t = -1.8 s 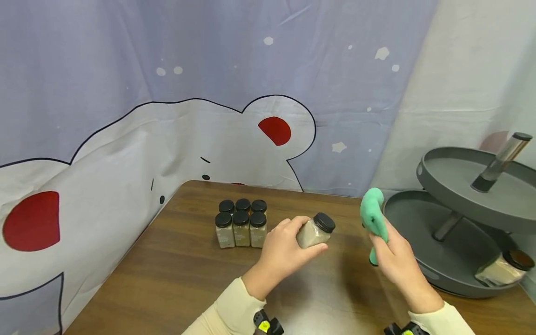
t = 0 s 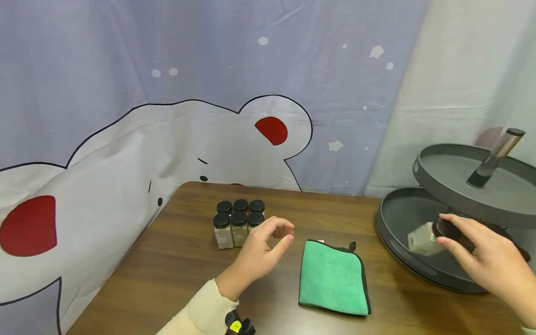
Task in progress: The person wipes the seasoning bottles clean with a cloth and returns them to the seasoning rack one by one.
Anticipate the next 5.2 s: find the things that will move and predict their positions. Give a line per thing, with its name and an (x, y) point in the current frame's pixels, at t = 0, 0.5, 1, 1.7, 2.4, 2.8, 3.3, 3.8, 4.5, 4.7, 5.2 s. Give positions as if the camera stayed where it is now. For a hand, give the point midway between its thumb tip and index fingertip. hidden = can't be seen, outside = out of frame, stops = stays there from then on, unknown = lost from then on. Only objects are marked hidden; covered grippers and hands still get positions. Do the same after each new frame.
green cleaning cloth: (333, 278) (333, 278) (333, 278) (333, 278) (333, 278) (333, 278) (330, 275) (329, 270) (343, 238) (343, 238) (337, 238)
black-lidded bottle of pale seasoning: (430, 236) (463, 256) (458, 258) (470, 263) (496, 265) (501, 263) stops
black-lidded bottle of white seasoning: (223, 231) (223, 231) (223, 231) (223, 231) (223, 231) (223, 231) (223, 237) (261, 267) (316, 246) stops
left hand: (293, 232) (248, 220) (226, 213) (219, 211) (215, 210) (222, 220) (221, 230) (262, 258) (313, 243) stops
right hand: (431, 226) (462, 241) (456, 246) (468, 255) (499, 248) (438, 263) (334, 289) (332, 284) (341, 242) (333, 244) (334, 249)

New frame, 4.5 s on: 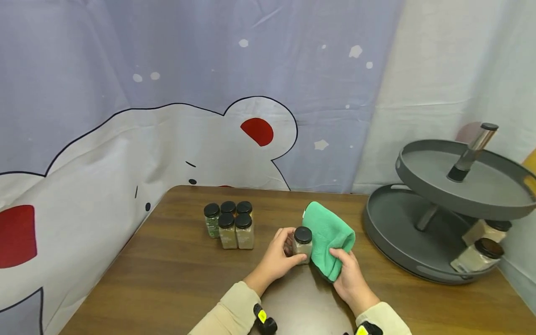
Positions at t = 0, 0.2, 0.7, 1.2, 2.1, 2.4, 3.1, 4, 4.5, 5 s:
right hand: (327, 240) (320, 242) (320, 247) (319, 248) (318, 248) (312, 248) (317, 245) (312, 249) (311, 249) (316, 246)

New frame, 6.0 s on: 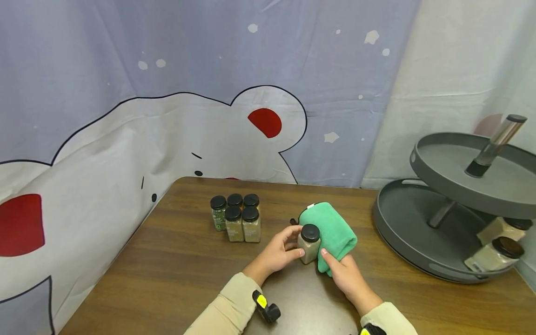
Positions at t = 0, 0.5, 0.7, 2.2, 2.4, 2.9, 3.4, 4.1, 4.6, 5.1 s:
green cleaning cloth: (332, 233) (329, 232) (331, 232) (330, 233) (330, 234) (329, 240) (349, 228) (339, 242) (340, 242) (344, 246)
black-lidded bottle of white seasoning: (309, 243) (307, 240) (306, 238) (307, 242) (308, 242) (304, 236) (304, 237) (296, 227) (308, 230) (320, 233)
left hand: (305, 238) (306, 240) (305, 240) (305, 240) (307, 241) (304, 238) (303, 237) (298, 227) (309, 228) (318, 235)
right hand: (319, 245) (317, 245) (319, 243) (316, 248) (316, 249) (319, 252) (351, 241) (342, 251) (331, 241) (336, 241)

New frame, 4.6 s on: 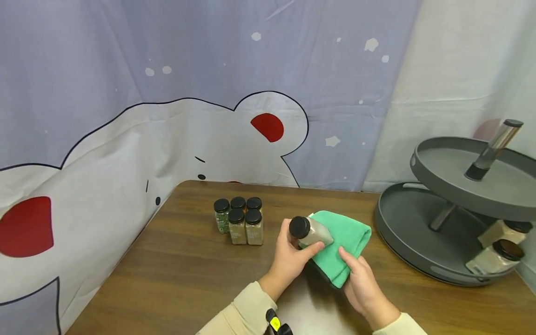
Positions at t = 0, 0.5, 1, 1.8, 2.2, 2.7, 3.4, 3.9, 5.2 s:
green cleaning cloth: (342, 243) (346, 247) (350, 217) (343, 231) (346, 222) (334, 272) stops
black-lidded bottle of white seasoning: (311, 232) (322, 235) (315, 234) (319, 240) (315, 233) (315, 234) (335, 256) (443, 235) (460, 255)
left hand: (312, 230) (320, 237) (315, 234) (317, 242) (315, 231) (315, 232) (334, 251) (319, 233) (315, 238)
right hand: (333, 242) (338, 243) (343, 228) (342, 232) (345, 230) (326, 249) (338, 234) (441, 221) (457, 248)

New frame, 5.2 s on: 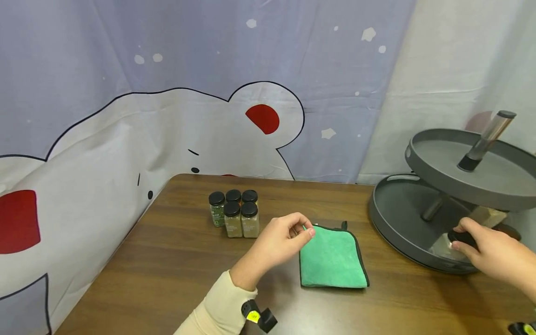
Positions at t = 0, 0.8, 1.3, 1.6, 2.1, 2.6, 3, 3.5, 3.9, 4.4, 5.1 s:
green cleaning cloth: (333, 258) (333, 258) (333, 258) (333, 258) (327, 252) (344, 221) (330, 223) (330, 228) (320, 224) (325, 226) (328, 226)
black-lidded bottle of white seasoning: (452, 245) (472, 245) (488, 245) stops
black-lidded bottle of beige seasoning: (250, 221) (250, 221) (251, 223) (252, 223) (288, 240) (294, 241) (303, 239) (303, 239) (302, 239) (303, 241) (304, 236)
left hand: (313, 230) (304, 224) (260, 203) (257, 210) (294, 228) (299, 229) (306, 234) (306, 238) (304, 239) (300, 235) (306, 234)

